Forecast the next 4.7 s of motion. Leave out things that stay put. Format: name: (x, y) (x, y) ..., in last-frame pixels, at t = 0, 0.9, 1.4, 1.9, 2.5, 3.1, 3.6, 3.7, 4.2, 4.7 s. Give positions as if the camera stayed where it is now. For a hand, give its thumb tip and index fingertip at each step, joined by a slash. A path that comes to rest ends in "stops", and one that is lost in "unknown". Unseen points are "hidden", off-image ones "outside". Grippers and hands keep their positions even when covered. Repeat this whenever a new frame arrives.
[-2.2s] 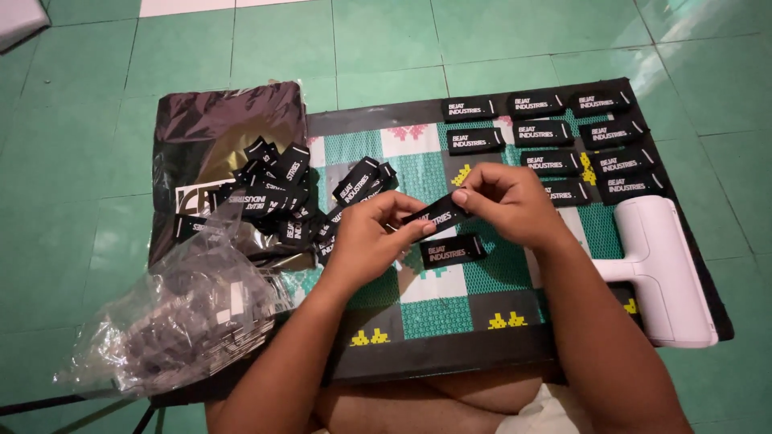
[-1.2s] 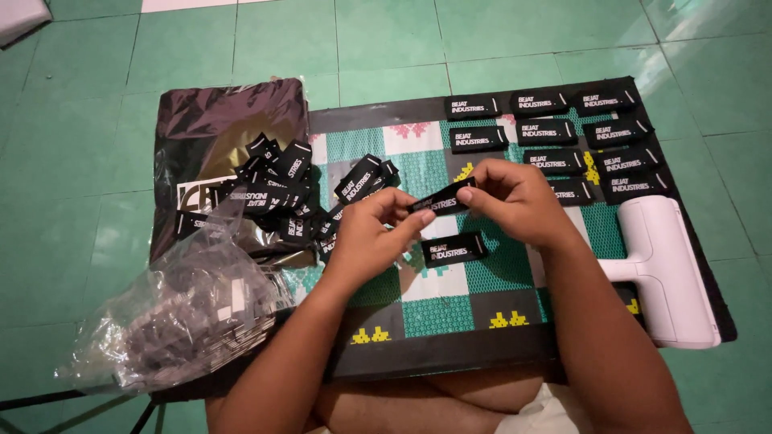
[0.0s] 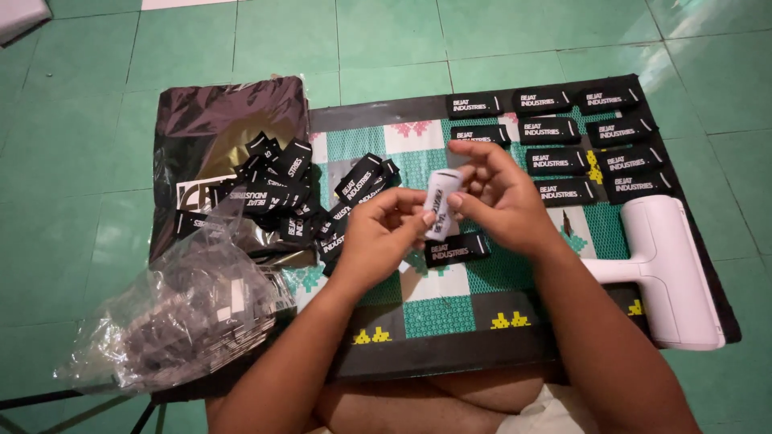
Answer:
black woven clothing label: (440, 205) (435, 230) (439, 226) (437, 225) (436, 216) (442, 204) (451, 229) (453, 230) (453, 245) (452, 248)
left hand: (430, 217)/(430, 199) (424, 206)/(425, 207) (427, 213)/(424, 210) (425, 212)/(423, 214) (429, 216)/(424, 219) (434, 219)/(427, 221) (421, 217)/(432, 198) (423, 222)/(429, 202) (433, 245)/(434, 234) (436, 274)/(436, 233)
right hand: (453, 200)/(456, 142) (446, 205)/(446, 210) (446, 210)/(447, 214) (448, 209)/(450, 214) (447, 216)/(451, 219) (451, 214)/(449, 203) (473, 224)/(463, 223) (477, 214)/(460, 222) (476, 247)/(475, 243) (481, 257)/(472, 227)

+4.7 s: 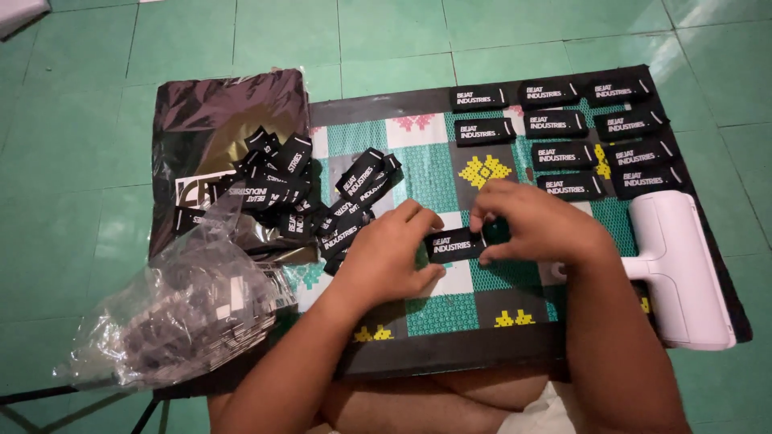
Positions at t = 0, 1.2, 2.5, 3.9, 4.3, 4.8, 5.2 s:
black woven clothing label: (361, 174) (361, 174) (361, 174) (360, 172) (361, 172) (379, 167) (432, 205)
left hand: (438, 271)/(438, 230) (437, 260)/(429, 249) (449, 251)/(444, 251) (373, 189)/(363, 163) (358, 186)/(361, 178) (378, 178)/(381, 176) (416, 196)/(423, 201)
right hand: (485, 254)/(475, 223) (481, 260)/(465, 227) (481, 255)/(475, 228) (479, 225)/(475, 204) (476, 221)/(476, 207) (469, 213)/(471, 197) (452, 210)/(448, 181)

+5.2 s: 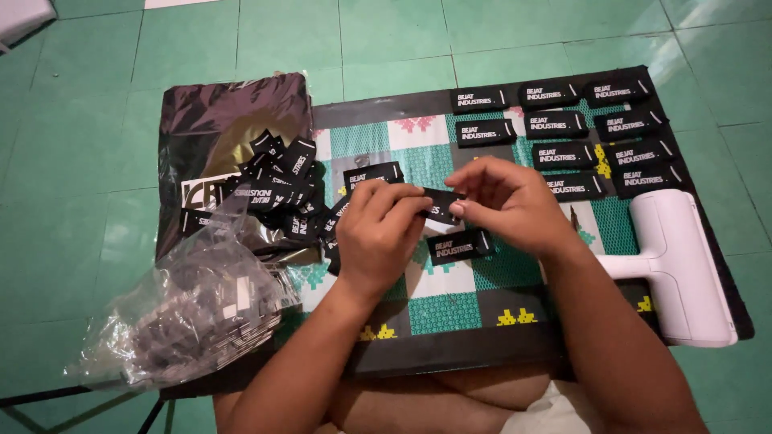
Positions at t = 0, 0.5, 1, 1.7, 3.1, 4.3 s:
black woven clothing label: (434, 206) (446, 218) (458, 244) (474, 208) (456, 203) (452, 196)
left hand: (419, 198)/(426, 202) (424, 217)/(434, 201) (444, 247)/(443, 236) (435, 213)/(446, 218) (427, 212)/(430, 225) (426, 203)/(427, 185)
right hand: (454, 211)/(450, 183) (464, 215)/(455, 194) (483, 240)/(479, 231) (479, 201)/(475, 195) (485, 210)/(479, 190) (480, 205)/(472, 184)

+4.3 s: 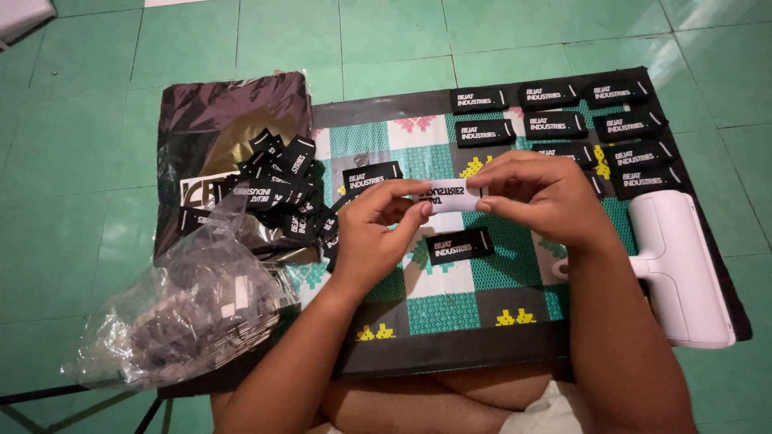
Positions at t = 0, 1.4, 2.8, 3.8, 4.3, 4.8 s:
black woven clothing label: (451, 195) (444, 190) (445, 190) (455, 219) (460, 245) (455, 245)
left hand: (426, 202)/(427, 184) (430, 203)/(426, 180) (430, 205)/(421, 179) (430, 211)/(427, 218) (435, 241)/(424, 241) (438, 273)/(435, 232)
right hand: (480, 205)/(471, 183) (476, 199)/(471, 173) (477, 203)/(472, 173) (481, 197)/(474, 205) (483, 228)/(480, 229) (480, 250)/(474, 215)

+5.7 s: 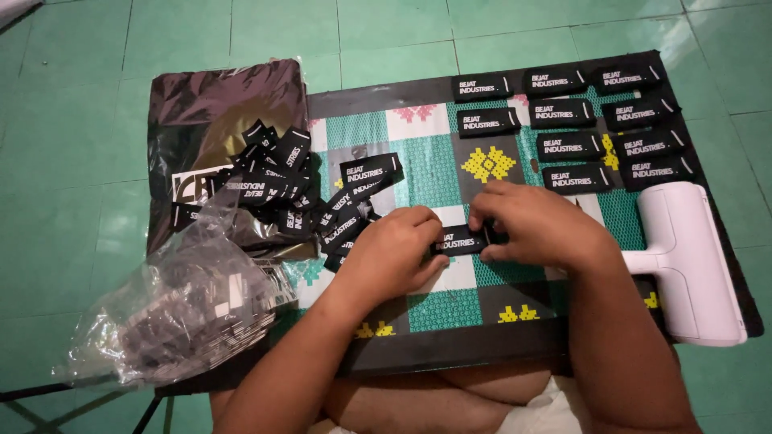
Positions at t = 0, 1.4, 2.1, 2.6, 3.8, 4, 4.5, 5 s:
black woven clothing label: (370, 169) (370, 169) (370, 169) (370, 169) (386, 185) (389, 188) (423, 221) (468, 202)
black woven clothing label: (359, 189) (359, 189) (359, 189) (359, 189) (359, 189) (359, 189) (359, 189) (371, 179)
left hand: (441, 260)/(435, 242) (439, 260)/(432, 243) (438, 259)/(431, 245) (438, 259)/(430, 243) (377, 181)/(380, 175) (384, 185)/(391, 173) (411, 195)/(433, 179) (386, 194)/(387, 170)
right hand: (487, 255)/(477, 224) (477, 255)/(471, 218) (487, 253)/(480, 221) (485, 252)/(481, 221) (472, 200)/(470, 189) (467, 202)/(464, 186) (446, 222)/(438, 216) (479, 204)/(472, 195)

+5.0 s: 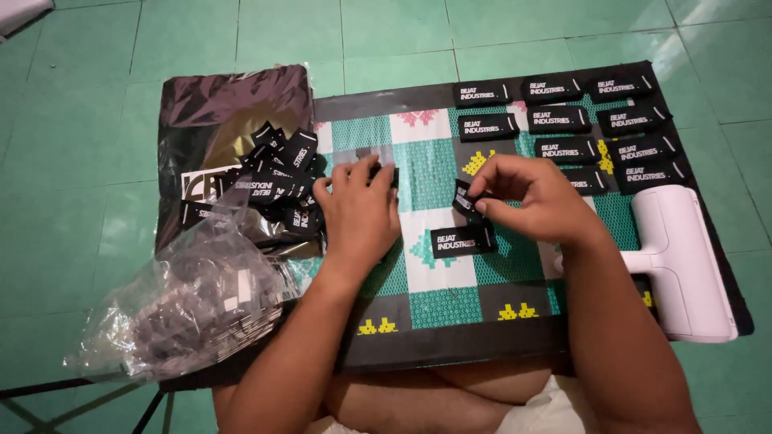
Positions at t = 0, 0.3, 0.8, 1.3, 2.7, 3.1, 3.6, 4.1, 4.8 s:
black woven clothing label: (469, 201) (463, 219) (461, 212) (456, 194) (453, 193) (456, 192) (455, 181) (451, 190) (457, 188)
left hand: (390, 194)/(391, 171) (439, 220)/(461, 192) (437, 203)/(447, 189) (424, 204)/(438, 204) (432, 200)/(430, 171) (438, 203)/(436, 182) (426, 190)/(421, 169) (437, 211)/(428, 171) (436, 213)/(430, 181)
right hand: (479, 204)/(473, 195) (483, 224)/(476, 216) (490, 213)/(485, 192) (480, 187)/(483, 189) (478, 180)/(479, 148) (481, 179)/(485, 148) (483, 188)/(486, 140) (476, 177)/(478, 141) (481, 167)/(486, 140)

